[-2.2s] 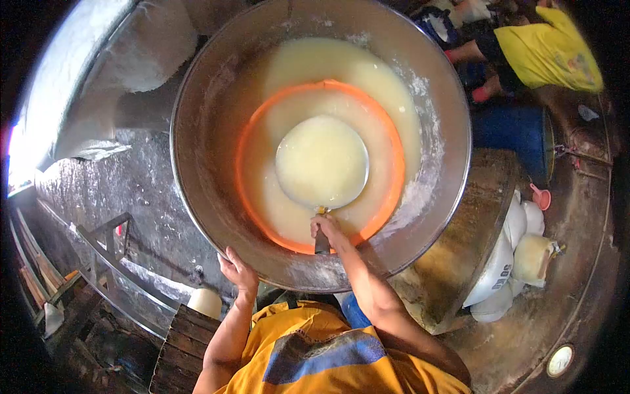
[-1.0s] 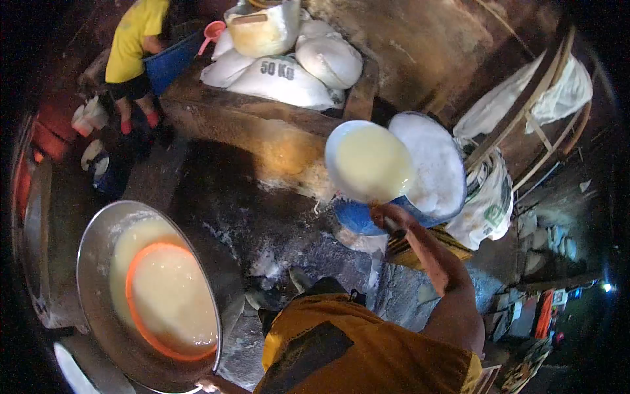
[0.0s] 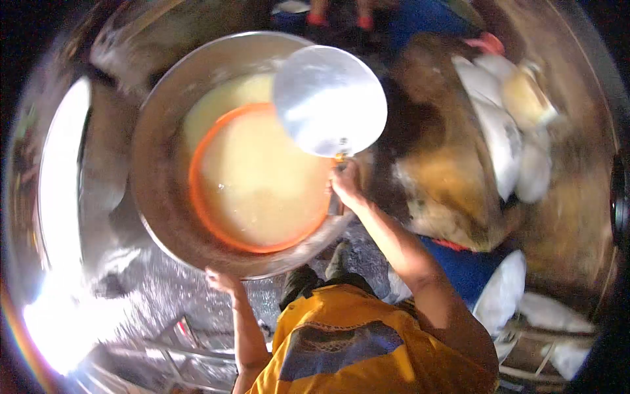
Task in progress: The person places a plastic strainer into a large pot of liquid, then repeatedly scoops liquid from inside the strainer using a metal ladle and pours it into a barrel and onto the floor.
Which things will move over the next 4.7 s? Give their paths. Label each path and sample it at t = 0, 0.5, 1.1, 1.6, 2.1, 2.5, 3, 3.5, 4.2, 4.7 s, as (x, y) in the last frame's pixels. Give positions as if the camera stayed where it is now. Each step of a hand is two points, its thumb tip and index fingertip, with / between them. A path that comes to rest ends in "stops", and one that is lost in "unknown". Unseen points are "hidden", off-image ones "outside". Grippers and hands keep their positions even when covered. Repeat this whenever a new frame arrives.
large metal ladle: (331, 106) (256, 178) (296, 180) (493, 267) (548, 290) (438, 139) (291, 138) (244, 180) (462, 237) (516, 288)
left hand: (217, 262)/(211, 266) (206, 265)/(210, 264) (208, 264)/(212, 266) (228, 253)/(212, 256) (238, 248)/(223, 251) (225, 255)/(212, 259) (208, 264)/(210, 262) (210, 266)/(212, 263) (219, 252)/(206, 256) (241, 246)/(225, 249)
right hand: (333, 169)/(337, 166) (274, 216)/(275, 216) (320, 253)/(320, 252) (462, 302)/(459, 306) (524, 287)/(522, 292) (413, 218)/(415, 216) (305, 180)/(311, 177) (266, 227)/(271, 230) (441, 291)/(440, 298) (496, 297)/(495, 299)

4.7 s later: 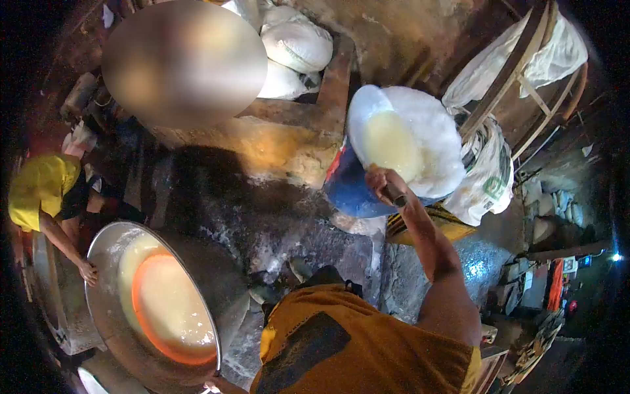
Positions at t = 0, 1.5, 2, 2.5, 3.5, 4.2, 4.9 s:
large metal ladle: (380, 135) (163, 319) (158, 291) (327, 194) (173, 276) (121, 326) (161, 264)
left hand: (206, 359)/(202, 369) (199, 381)/(205, 382) (199, 379)/(211, 380) (206, 368)/(206, 378) (210, 367)/(208, 374) outside outside
right hand: (376, 168)/(375, 172) (191, 330)/(191, 328) (204, 321)/(206, 319) (344, 248)/(348, 252) (219, 317)/(225, 319) (163, 354)/(169, 355) (181, 283)/(185, 277)

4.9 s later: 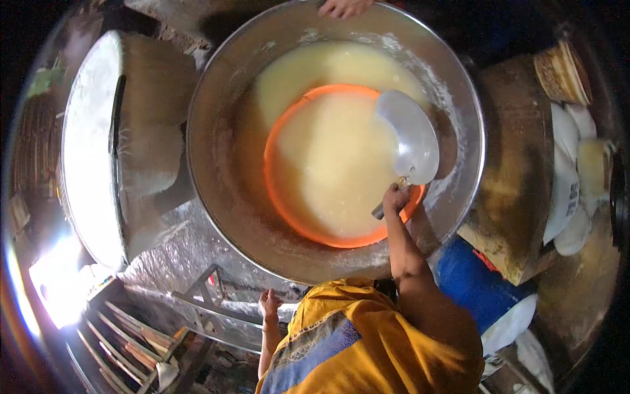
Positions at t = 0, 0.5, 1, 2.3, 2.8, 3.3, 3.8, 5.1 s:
large metal ladle: (406, 141) (341, 169) (297, 225) (184, 278) (262, 160) (393, 124) (321, 162) (201, 345)
left hand: (271, 288)/(273, 290) (269, 283)/(268, 283) (280, 303)/(284, 301) (269, 317)/(275, 316) (258, 306)/(263, 304) (282, 305)/(284, 306) (270, 296)/(269, 296) (313, 324)/(317, 319)
right hand: (396, 182)/(403, 184) (354, 222)/(360, 226) (349, 267)/(353, 269) (213, 288)/(208, 282) (293, 224)/(299, 221) (381, 172)/(390, 172) (343, 208)/(352, 212) (209, 341)/(209, 340)

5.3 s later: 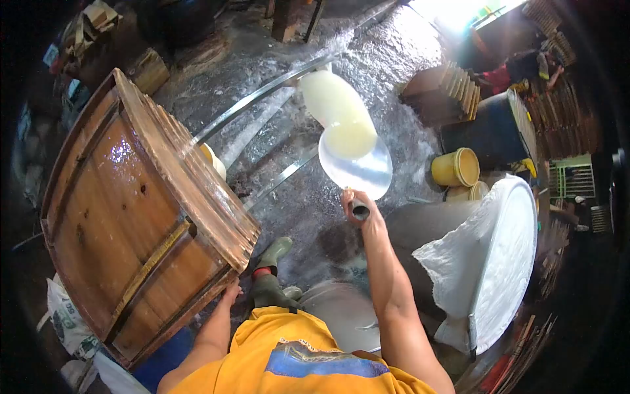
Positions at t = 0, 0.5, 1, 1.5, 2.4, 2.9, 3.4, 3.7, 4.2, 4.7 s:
large metal ladle: (355, 164) (369, 216) (415, 185) (434, 375) (350, 377) (374, 385) (406, 314) (389, 259) (434, 322) outside
left hand: (237, 277)/(237, 278) (236, 274)/(238, 278) (241, 268)/(243, 271) (271, 271)/(267, 272) (335, 328)/(330, 322) (296, 307)/(288, 301) (265, 272)/(261, 275) (253, 263)/(251, 266) (261, 266)/(257, 269) (324, 300)/(318, 296)
right hand: (351, 188)/(351, 191) (359, 234)/(359, 235) (398, 212)/(399, 213) (397, 385)/(399, 384) (330, 374)/(328, 377) outside (385, 344)/(381, 348) (380, 271)/(381, 271) (400, 356)/(405, 357) (353, 393)/(351, 393)

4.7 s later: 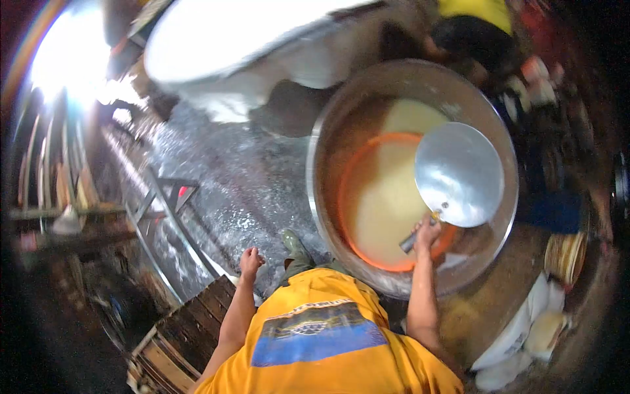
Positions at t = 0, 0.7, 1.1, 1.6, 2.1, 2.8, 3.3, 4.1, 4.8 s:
large metal ladle: (458, 177) (408, 196) (406, 201) (291, 188) (205, 180) (345, 136) (457, 196) (408, 196) (231, 179)
left hand: (256, 248)/(258, 250) (277, 244)/(274, 245) (267, 266)/(266, 266) (250, 282)/(254, 282) (246, 293)/(251, 293) (242, 268)/(246, 270) (273, 257)/(274, 260) (273, 247)/(269, 248) (239, 268)/(245, 269)
right hand: (426, 215)/(428, 217) (391, 231)/(394, 237) (400, 251)/(405, 256) (325, 243)/(326, 248) (211, 182)/(211, 183) (343, 203)/(347, 203) (437, 225)/(439, 230) (396, 242)/(401, 247) (264, 223)/(267, 227)

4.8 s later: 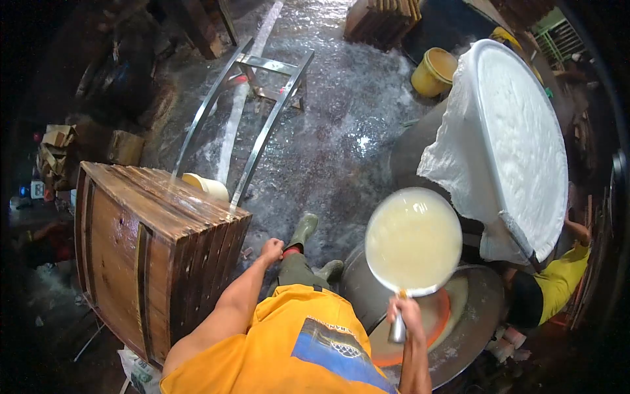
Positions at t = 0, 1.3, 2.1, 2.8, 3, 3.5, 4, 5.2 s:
large metal ladle: (413, 245) (431, 354) (412, 332) (443, 283) (419, 226) (410, 198) (475, 339) (421, 334)
left hand: (282, 242)/(282, 245) (342, 269)/(337, 267) (350, 284)/(343, 279) (282, 250)/(280, 253) (277, 236)/(278, 240) (271, 240)/(272, 244) (318, 247)/(315, 249) (341, 279)/(336, 274)
right hand: (395, 300)/(396, 307) (406, 357)/(405, 359) (381, 344)/(381, 349) (417, 322)/(415, 326) (408, 267)/(405, 274) (397, 234)/(399, 231) (444, 342)/(440, 345) (389, 351)/(388, 357)

